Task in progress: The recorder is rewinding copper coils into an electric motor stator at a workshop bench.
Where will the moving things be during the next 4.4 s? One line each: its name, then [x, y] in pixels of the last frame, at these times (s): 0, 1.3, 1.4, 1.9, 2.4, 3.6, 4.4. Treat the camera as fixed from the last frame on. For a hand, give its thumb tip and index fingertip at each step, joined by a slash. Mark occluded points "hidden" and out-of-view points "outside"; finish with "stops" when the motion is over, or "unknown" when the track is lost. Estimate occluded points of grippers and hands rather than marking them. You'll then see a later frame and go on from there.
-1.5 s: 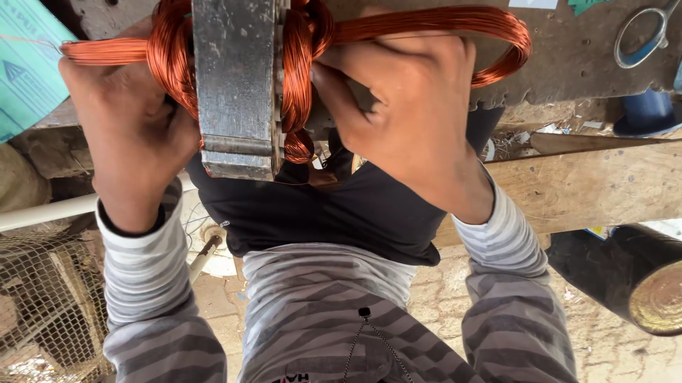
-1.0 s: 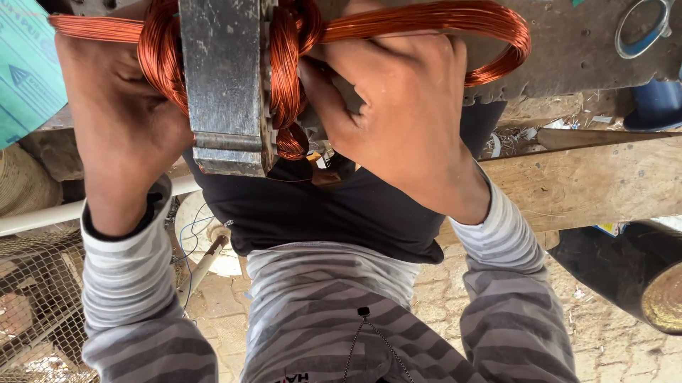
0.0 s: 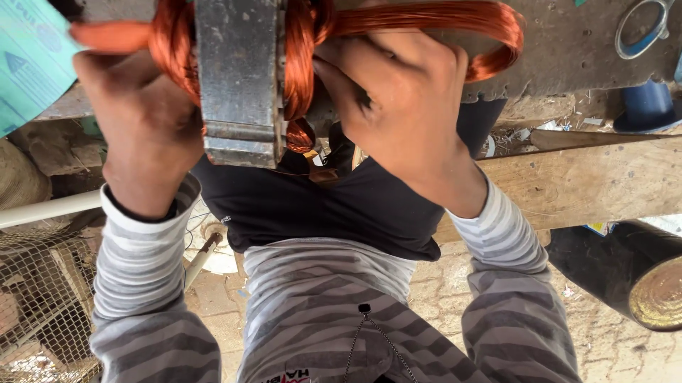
steel motor stator with copper windings: [240, 74] [248, 75] [254, 72] [282, 67] [281, 53] [302, 51] [295, 66]
loop of copper wire: [448, 21] [500, 20] [509, 20] [479, 80] [454, 125] [456, 127] [457, 93]
small white insulation piece: hidden hidden hidden hidden [545, 30] [526, 108] hidden
left hand: [175, 101]/[183, 103] [221, 74]/[212, 89] [213, 87]/[208, 98] [296, 146]/[226, 126] [288, 128]/[232, 90] [291, 147]/[246, 93] [291, 166]/[256, 76]
right hand: [321, 62]/[331, 53] [341, 59]/[339, 58] [352, 59]/[337, 54] [551, 155]/[558, 128] [511, 120]/[540, 56] [547, 108]/[552, 95] [344, 100]/[343, 93]

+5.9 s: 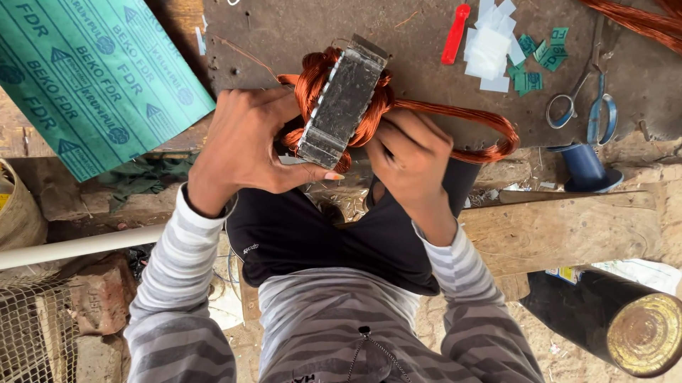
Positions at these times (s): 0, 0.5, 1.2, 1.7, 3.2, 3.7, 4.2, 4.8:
steel motor stator with copper windings: [343, 104] [338, 102] [343, 99] [345, 78] [335, 81] [341, 79] [355, 73] [376, 71]
loop of copper wire: [458, 123] [458, 108] [490, 137] [403, 157] [375, 148] [406, 166] [430, 165] [435, 168]
small white insulation piece: [494, 83] [494, 83] [494, 83] [494, 83] [494, 83] [494, 83] [502, 87] [494, 148]
left hand: [335, 179]/[317, 105] [333, 177]/[320, 105] [339, 157]/[254, 52] [360, 59]/outside [280, 104]/[301, 89] [285, 121]/[312, 95] [298, 121]/[315, 97] [403, 71]/[318, 84]
right hand: [377, 129]/[380, 132] [388, 113]/[390, 115] [401, 105]/[417, 63] [394, 103]/[395, 103] [381, 119]/[376, 120] [379, 121]/[375, 118] [481, 131]/[499, 97] [504, 152]/[504, 137]

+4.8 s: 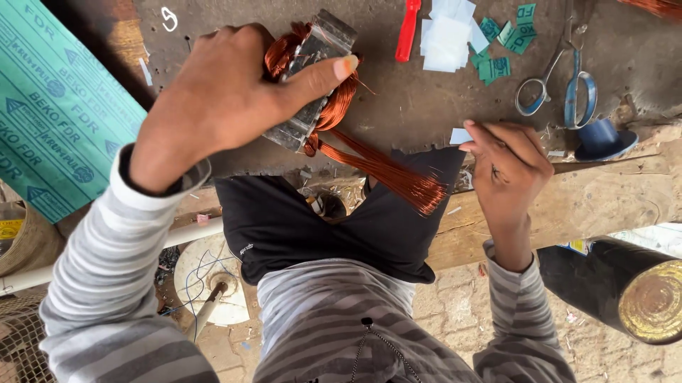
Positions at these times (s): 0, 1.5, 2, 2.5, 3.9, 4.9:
steel motor stator with copper windings: [310, 81] [277, 114] [273, 113] [272, 114] [258, 86] [282, 122]
loop of copper wire: [389, 172] [319, 171] [315, 171] [335, 181] [364, 161] [402, 155]
left hand: [333, 79]/[257, 102] [290, 158]/[272, 94] [286, 150]/[267, 83] [286, 159]/[262, 91] [267, 68]/[233, 55] [243, 98]/[259, 36]
right hand: [472, 139]/[467, 126] [318, 133]/[314, 121] [318, 135]/[314, 126] [323, 129]/[318, 121] [419, 158]/[384, 137] [482, 165]/[481, 181]

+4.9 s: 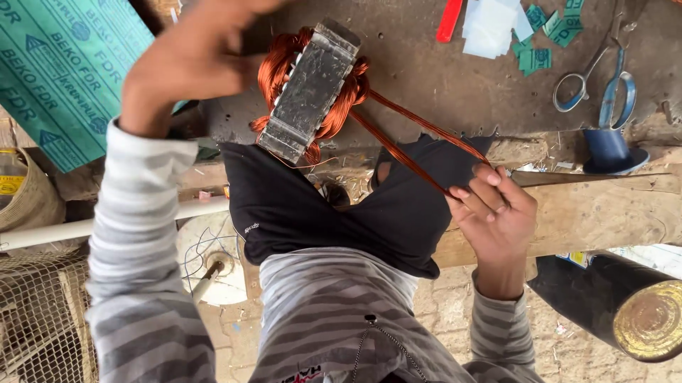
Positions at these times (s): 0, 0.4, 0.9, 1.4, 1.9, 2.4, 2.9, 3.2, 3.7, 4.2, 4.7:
steel motor stator with copper windings: [309, 93] [306, 103] [307, 104] [307, 104] [307, 104] [307, 104] [307, 104] [307, 104] [329, 110] [321, 104] [298, 105]
loop of copper wire: [421, 147] [422, 148] [416, 156] [404, 165] [404, 131] [408, 139] [404, 114] [401, 107] [419, 108] [424, 108] [403, 76]
left hand: [271, 64]/outside [317, 94]/[326, 63] [118, 161]/[130, 154] [388, 237]/[395, 209] [366, 162]/[380, 148] [365, 156]/[375, 136] [377, 246]/[338, 193] [272, 180]/[186, 104] [237, 120]/[256, 113] [316, 144]/[336, 118] [275, 140]/[296, 135]
right hand: [502, 167]/[500, 182] [499, 165]/[493, 183] [520, 219]/[494, 220] [451, 257]/[459, 241] [363, 157]/[357, 104] [379, 143]/[337, 126] [369, 152]/[343, 101] [367, 144]/[344, 91] [385, 104]/[357, 81] [407, 140]/[405, 157] [395, 100]/[383, 100]

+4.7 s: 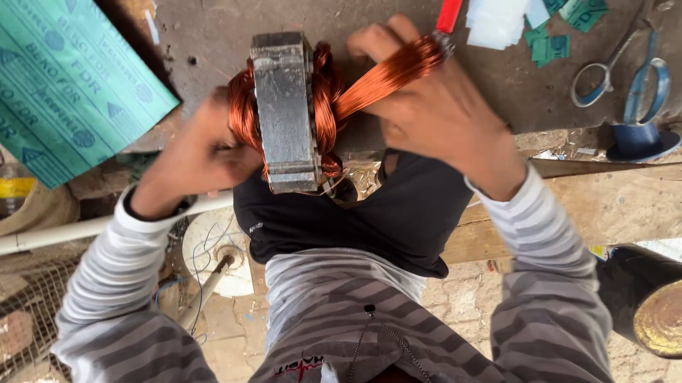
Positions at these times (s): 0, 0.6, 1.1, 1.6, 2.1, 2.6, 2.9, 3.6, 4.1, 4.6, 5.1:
steel motor stator with copper windings: [285, 112] [302, 117] [308, 107] [315, 103] [316, 102] [314, 106] [313, 106] [314, 104] [319, 101] [315, 99] [319, 104]
loop of copper wire: [392, 77] [403, 107] [412, 119] [417, 116] [417, 110] [416, 109] [413, 111] [414, 102] [415, 105] [408, 118] [410, 120]
small white insulation piece: hidden hidden hidden hidden hidden hidden hidden hidden [495, 32] [468, 129] [402, 153]
left hand: [264, 148]/[285, 143] [272, 152]/[283, 120] [274, 113]/[273, 99] [270, 120]/[282, 100] [278, 120]/[281, 102] [260, 120]/[269, 104] [266, 118]/[273, 97] [306, 136]/[251, 134] [289, 171]/[277, 132] [319, 160]/[299, 100] [270, 133]/[285, 107]
right hand: [386, 102]/[373, 102] [368, 119]/[380, 118] [387, 120]/[394, 137] [376, 123]/[379, 131] [371, 128]/[371, 125] [379, 126]/[371, 119] [372, 126]/[370, 120] [374, 116]/[377, 116] [465, 90]/[499, 41] [477, 126]/[475, 126] [431, 148]/[418, 142]

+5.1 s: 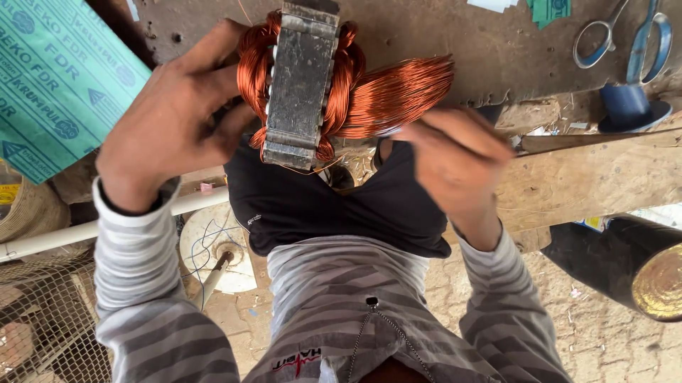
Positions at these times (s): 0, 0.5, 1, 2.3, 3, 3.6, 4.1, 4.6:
steel motor stator with copper windings: [300, 85] [301, 86] [301, 87] [279, 61] [277, 64] [274, 76] [274, 79] [278, 76]
loop of copper wire: [396, 96] [402, 85] [402, 86] [358, 67] [350, 184] [354, 191] [355, 187] [358, 187]
left hand: [251, 119]/[264, 90] [261, 94]/[261, 77] [266, 95]/[262, 80] [240, 84]/[258, 80] [225, 90]/[228, 61] [240, 105]/[234, 16] [225, 112]/[216, 23] [222, 101]/[204, 40]
right hand: [420, 125]/[406, 120] [357, 121]/[355, 116] [354, 112]/[351, 105] [357, 62]/[366, 12] [338, 96]/[343, 95] [337, 100]/[344, 111] [338, 97]/[344, 107] [337, 88]/[335, 88]

